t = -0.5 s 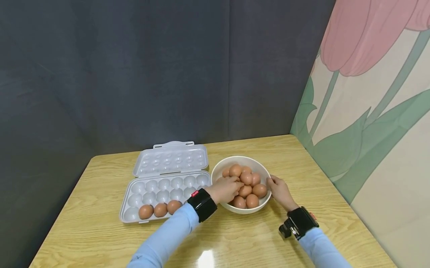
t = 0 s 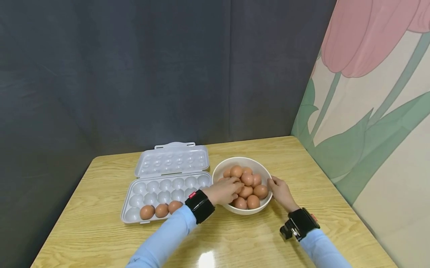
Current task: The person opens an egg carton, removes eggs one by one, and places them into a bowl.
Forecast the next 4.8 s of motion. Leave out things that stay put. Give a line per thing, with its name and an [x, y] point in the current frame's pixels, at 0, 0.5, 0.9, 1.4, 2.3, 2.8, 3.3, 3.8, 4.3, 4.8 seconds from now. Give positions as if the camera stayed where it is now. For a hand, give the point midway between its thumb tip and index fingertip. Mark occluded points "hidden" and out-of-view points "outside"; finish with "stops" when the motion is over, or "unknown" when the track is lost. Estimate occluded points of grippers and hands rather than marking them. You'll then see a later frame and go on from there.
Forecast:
left hand: [247, 190] [223, 187] [190, 186] [168, 195] [163, 207] [162, 205] [162, 206] [158, 206] [171, 199] [192, 194]

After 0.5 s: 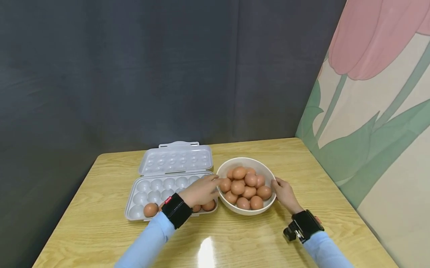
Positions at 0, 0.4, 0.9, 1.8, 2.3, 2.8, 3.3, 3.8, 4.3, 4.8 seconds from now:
left hand: [226, 187] [193, 186] [171, 194] [166, 205] [166, 203] [165, 205] [162, 204] [174, 198] [195, 193] [221, 189]

